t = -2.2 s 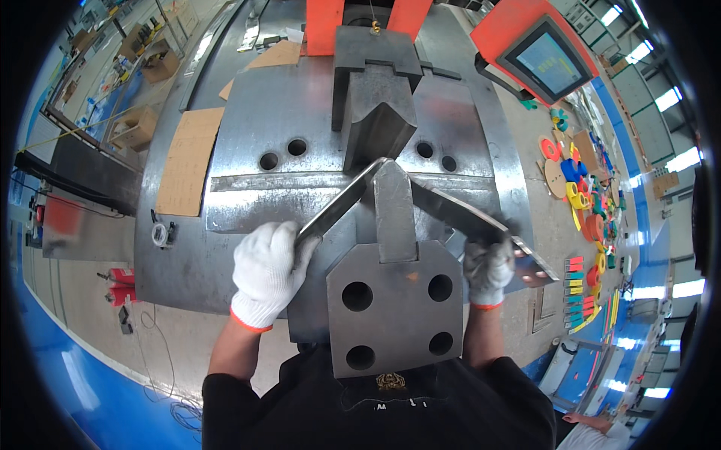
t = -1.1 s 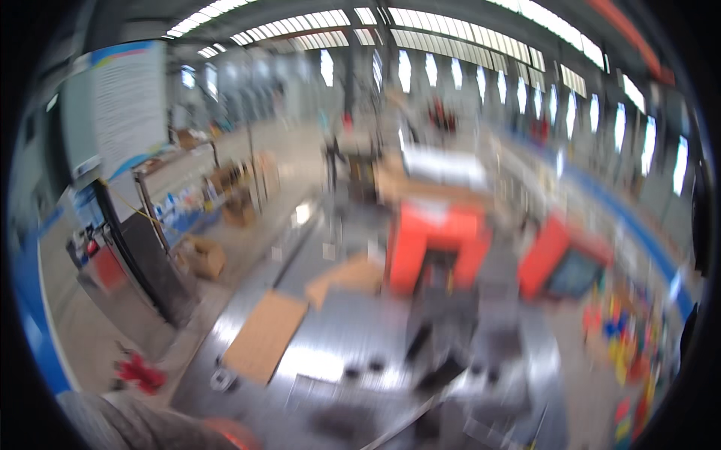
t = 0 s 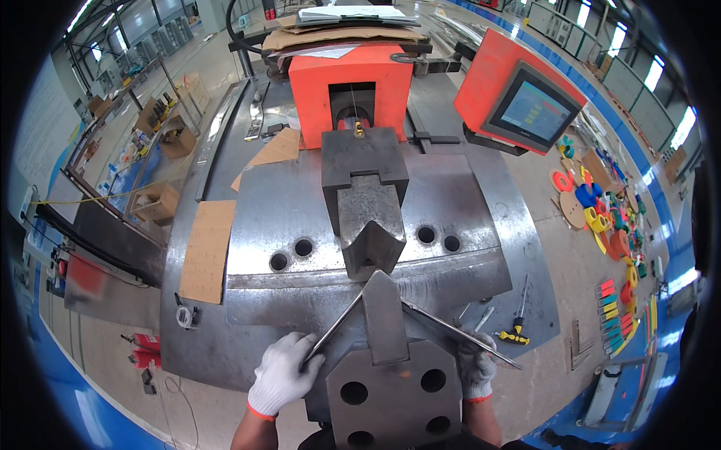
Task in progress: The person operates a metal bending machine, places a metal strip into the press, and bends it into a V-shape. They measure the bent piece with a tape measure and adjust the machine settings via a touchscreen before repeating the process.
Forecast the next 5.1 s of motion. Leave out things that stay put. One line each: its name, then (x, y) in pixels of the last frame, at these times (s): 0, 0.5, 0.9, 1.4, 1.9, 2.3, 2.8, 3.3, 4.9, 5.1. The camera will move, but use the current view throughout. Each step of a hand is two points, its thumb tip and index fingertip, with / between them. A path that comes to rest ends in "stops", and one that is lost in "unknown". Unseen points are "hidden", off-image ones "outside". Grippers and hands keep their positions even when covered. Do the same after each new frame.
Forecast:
bent V-shaped metal strip: (366, 290) (373, 285) (374, 285) (367, 292) (363, 294) (355, 300) (351, 300) (375, 283) (329, 214) (328, 214)
left hand: (322, 360)/(316, 340) (319, 363)/(312, 350) (319, 364)/(312, 352) (319, 363)/(312, 352) (318, 363)/(310, 353) (314, 359)/(308, 352) (308, 356)/(305, 347) (316, 361)/(310, 346) (266, 222)/(242, 231) (268, 216)/(242, 225)
right hand: (480, 361)/(474, 335) (489, 356)/(475, 337) (487, 359)/(481, 333) (485, 358)/(479, 337) (482, 357)/(477, 334) (474, 365)/(461, 337) (467, 359)/(459, 334) (466, 353)/(465, 334) (296, 141)/(315, 111) (298, 142)/(318, 109)

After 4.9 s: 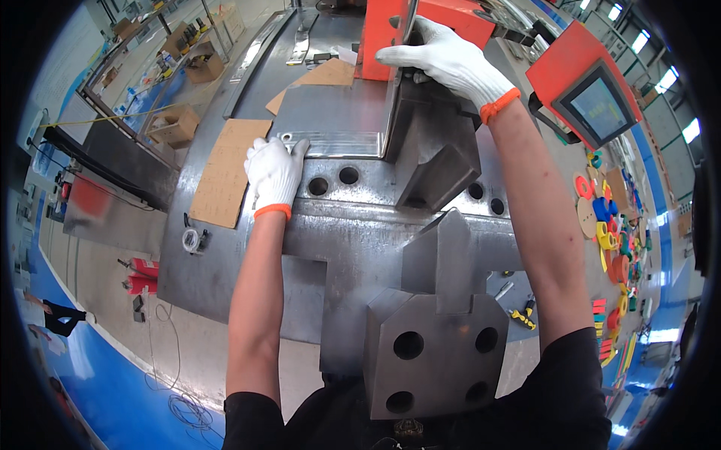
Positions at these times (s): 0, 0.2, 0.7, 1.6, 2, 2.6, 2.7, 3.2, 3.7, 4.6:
bent V-shaped metal strip: (383, 146) (381, 146) (380, 148) (340, 138) (345, 137) (343, 137) (346, 136) (343, 137) (342, 135) (366, 150)
left hand: (306, 144)/(276, 151) (310, 139)/(277, 144) (308, 140)/(280, 139) (293, 143)/(269, 146) stops
right hand: (378, 56)/(394, 37) (379, 59)/(396, 37) (548, 95)/(555, 84) (590, 109)/(622, 134) (593, 118)/(621, 133) (583, 120)/(620, 133) (589, 121)/(620, 132) (583, 124)/(618, 132) (593, 123)/(618, 130) (598, 125)/(619, 125)

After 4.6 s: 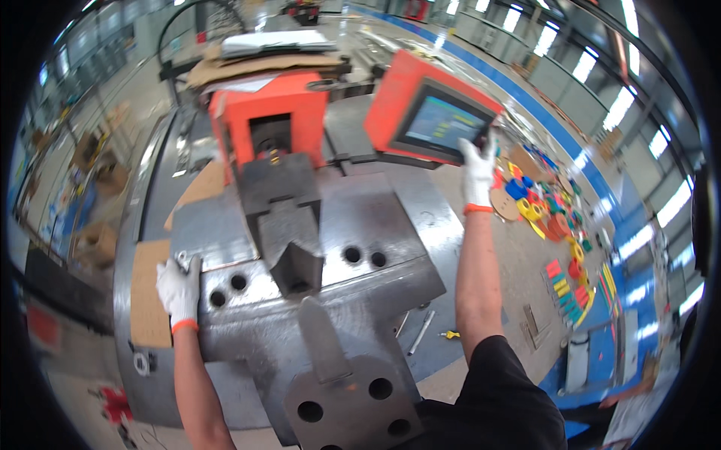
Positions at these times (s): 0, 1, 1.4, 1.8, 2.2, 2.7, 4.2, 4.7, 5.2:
bent V-shaped metal strip: (255, 247) (240, 247) (261, 246) (264, 242) (241, 248) (315, 250) (314, 326) stops
left hand: (195, 260)/(177, 267) (195, 258)/(176, 268) (200, 260)/(179, 268) (209, 263)/(181, 248) (210, 304)/(178, 294) (263, 365)/(228, 368) (279, 398)/(265, 384) (287, 398)/(269, 385) (281, 398)/(269, 388)
right hand: (460, 140)/(486, 127) (459, 153)/(487, 134) (438, 130)/(458, 105) (228, 173)/(248, 150) (278, 263)/(260, 223) (483, 314)/(482, 265) (427, 373)/(423, 357) (434, 367)/(427, 359) (431, 364)/(424, 360)

